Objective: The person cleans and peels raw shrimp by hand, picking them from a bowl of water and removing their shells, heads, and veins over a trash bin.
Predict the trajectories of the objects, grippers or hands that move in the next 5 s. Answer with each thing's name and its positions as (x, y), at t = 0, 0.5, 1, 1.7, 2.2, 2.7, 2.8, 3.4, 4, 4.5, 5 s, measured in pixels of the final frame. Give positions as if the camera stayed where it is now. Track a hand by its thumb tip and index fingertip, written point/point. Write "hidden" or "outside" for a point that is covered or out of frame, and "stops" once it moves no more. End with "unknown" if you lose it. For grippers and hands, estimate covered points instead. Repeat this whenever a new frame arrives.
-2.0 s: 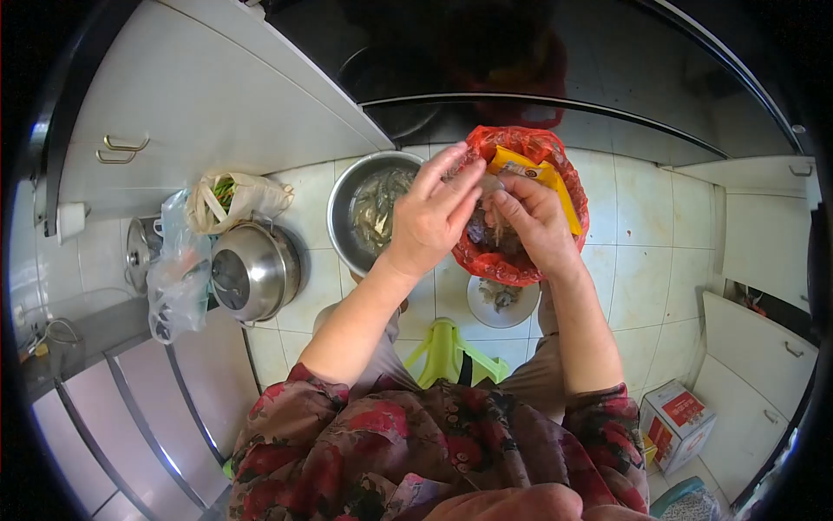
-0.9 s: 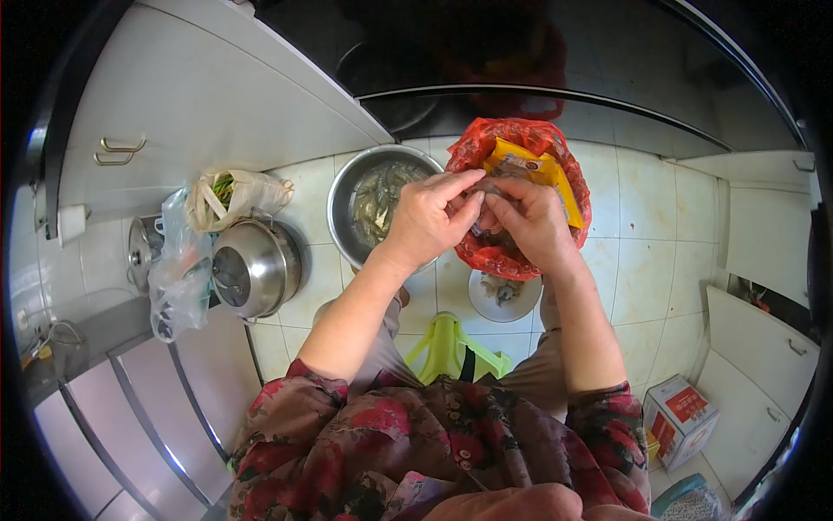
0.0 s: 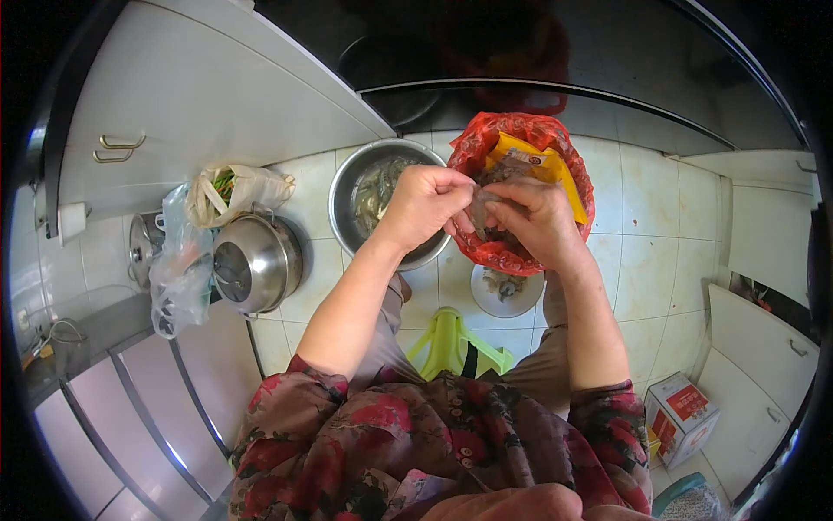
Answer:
raw grey shrimp: (478, 211) (479, 168) (500, 176) (504, 172) (485, 185) (509, 185) (537, 177) (512, 169) (486, 161) (470, 163) (473, 165)
left hand: (470, 191)/(476, 191) (469, 182)/(469, 172) (469, 182)/(472, 175) (490, 199)/(497, 176) (476, 193)/(481, 188) (466, 167)/(471, 165) (483, 188)/(490, 183) (499, 180)/(500, 169) (488, 173)/(492, 169) (473, 175)/(482, 180) (473, 177)/(483, 182)
right hand: (495, 212)/(488, 194) (503, 174)/(497, 193) (487, 190)/(491, 199) (508, 194)/(515, 175) (497, 201)/(496, 182) (526, 187)/(524, 172) (548, 174)/(547, 161) (514, 189)/(523, 180) (499, 184)/(501, 160) (485, 194)/(488, 171) (492, 194)/(492, 175)

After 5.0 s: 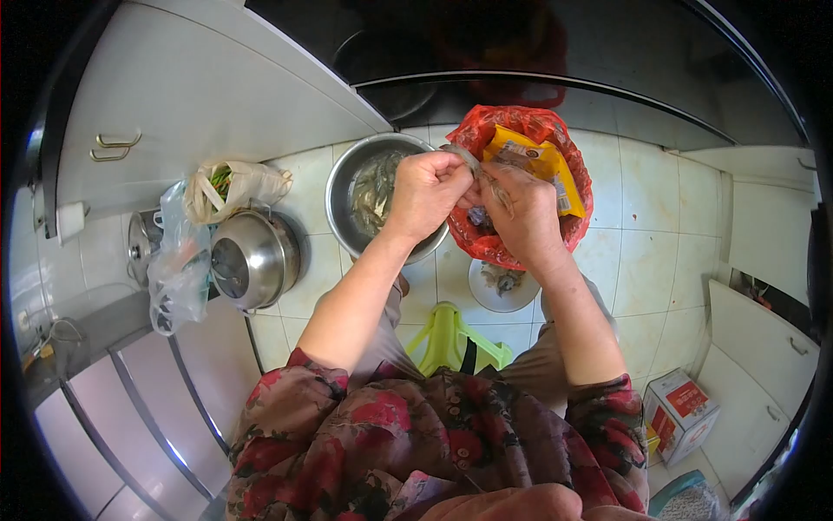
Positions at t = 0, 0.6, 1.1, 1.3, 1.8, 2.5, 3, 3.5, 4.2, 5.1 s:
raw grey shrimp: (467, 158) (466, 165) (479, 164) (480, 163) (463, 155) (480, 161) (505, 177) (553, 159) (522, 174) (497, 197)
left hand: (467, 170)/(478, 175) (465, 171)/(478, 175) (468, 174)/(477, 177) (468, 173)/(476, 174) (463, 177)/(467, 183) (481, 185)/(482, 190) (497, 198)/(501, 199) (515, 216)/(533, 210) (508, 192)/(518, 174) (487, 193)/(493, 194)
right hand: (487, 187)/(487, 167) (481, 186)/(479, 172) (498, 175)/(492, 194) (490, 185)/(482, 189) (475, 189)/(475, 156) (494, 189)/(488, 171) (519, 195)/(515, 192) (568, 165)/(548, 175) (528, 186)/(524, 198) (511, 201)/(506, 206)

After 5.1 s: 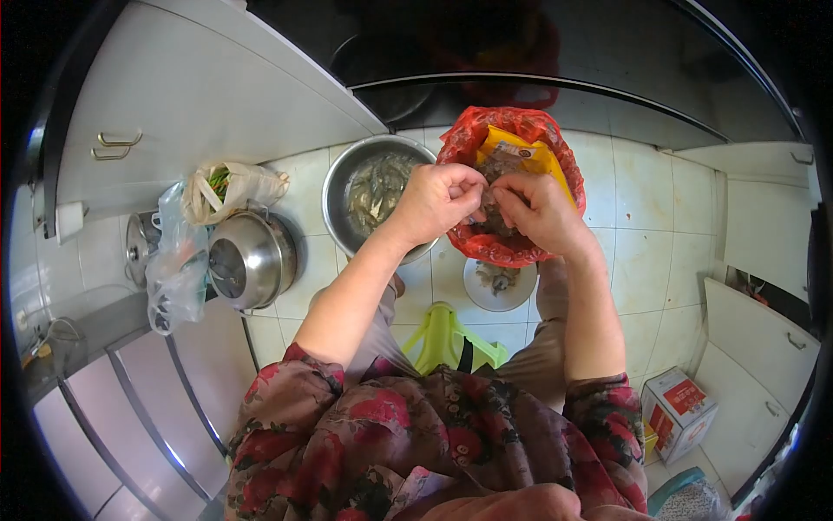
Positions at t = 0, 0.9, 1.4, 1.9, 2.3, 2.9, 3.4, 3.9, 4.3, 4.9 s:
raw grey shrimp: (488, 194) (481, 186) (482, 197) (477, 211) (478, 173) (498, 158) (486, 156) (492, 158) (490, 165) (490, 178)
left hand: (478, 190)/(485, 192) (473, 200)/(479, 191) (474, 205)/(478, 203) (472, 203)/(481, 212) (461, 176)/(465, 167) (475, 176)/(481, 163) (457, 171)/(466, 174) (463, 174)/(470, 174) (474, 177)/(473, 174) (481, 188)/(485, 185)
right hand: (502, 197)/(497, 202) (490, 188)/(488, 185) (492, 201)/(489, 198) (492, 210)/(489, 204) (500, 171)/(506, 156) (494, 170)/(485, 180) (485, 178)/(478, 183) (487, 177)/(479, 176) (482, 184)/(482, 177) (491, 195)/(487, 184)

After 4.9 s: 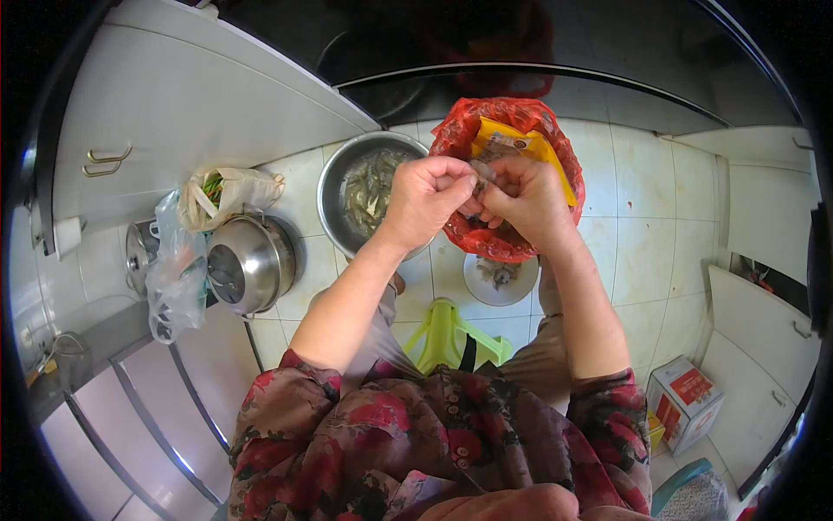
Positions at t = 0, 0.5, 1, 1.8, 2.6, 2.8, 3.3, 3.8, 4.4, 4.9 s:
raw grey shrimp: (482, 172) (486, 172) (503, 158) (513, 178) (472, 214) (472, 219) (474, 221) (470, 239) (458, 278) (482, 219)
left hand: (473, 183)/(477, 180) (478, 181)/(482, 179) (467, 161)/(476, 158) (496, 195)/(514, 170) (478, 189)/(478, 205) (477, 192)/(481, 203) (477, 188)/(481, 197) (444, 190)/(460, 195) (422, 249)/(442, 233) (458, 221)/(466, 186)
right hand: (484, 190)/(479, 178) (487, 191)/(484, 184) (506, 170)/(499, 167) (513, 192)/(511, 194) (493, 201)/(496, 194) (495, 205)/(497, 197) (498, 189)/(493, 190) (526, 179)/(519, 171) (480, 299)/(469, 274) (506, 228)/(495, 208)

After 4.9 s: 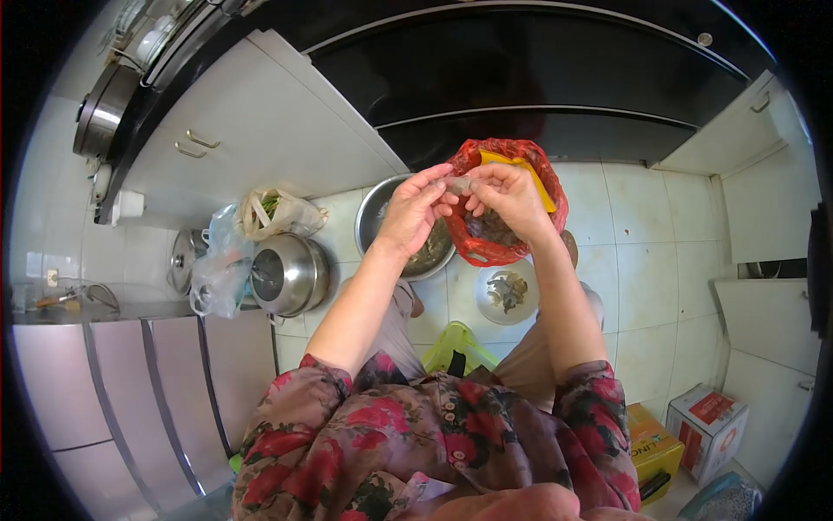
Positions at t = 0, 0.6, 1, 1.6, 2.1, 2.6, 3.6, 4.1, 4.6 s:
raw grey shrimp: (459, 185) (458, 193) (471, 188) (462, 193) (463, 194) (463, 194) (449, 205) (438, 190) (448, 195)
left hand: (443, 185)/(450, 169) (444, 186)/(452, 181) (446, 187)/(452, 177) (452, 192)/(456, 195) (461, 198)/(459, 194) (458, 198)/(457, 192) (458, 212)/(458, 203) (446, 197)/(444, 184) (457, 199)/(456, 187)
right hand: (473, 187)/(467, 178) (467, 191)/(465, 191) (490, 177)/(487, 178) (474, 200)/(469, 184) (474, 201)/(477, 204) (476, 206)/(465, 202) (475, 207)/(467, 209) (505, 177)/(501, 177) (472, 207)/(466, 192)

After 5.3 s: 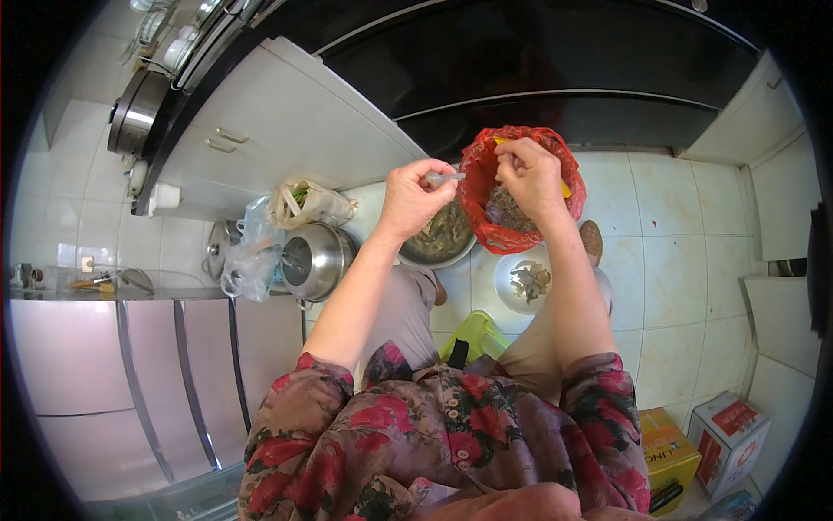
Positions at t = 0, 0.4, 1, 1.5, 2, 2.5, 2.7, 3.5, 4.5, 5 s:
raw grey shrimp: (442, 177) (445, 175) (453, 180) (444, 182) (449, 181) (457, 188) (460, 188) (460, 188) (464, 191) (456, 189)
right hand: (503, 160)/(499, 152) (482, 175)/(477, 164) (473, 184)/(470, 177) (465, 194)/(463, 180) (468, 190)/(464, 178) (470, 196)/(472, 192) (473, 195)/(478, 192) (480, 189)/(479, 183) (476, 198)/(476, 191) (474, 190)/(476, 186)

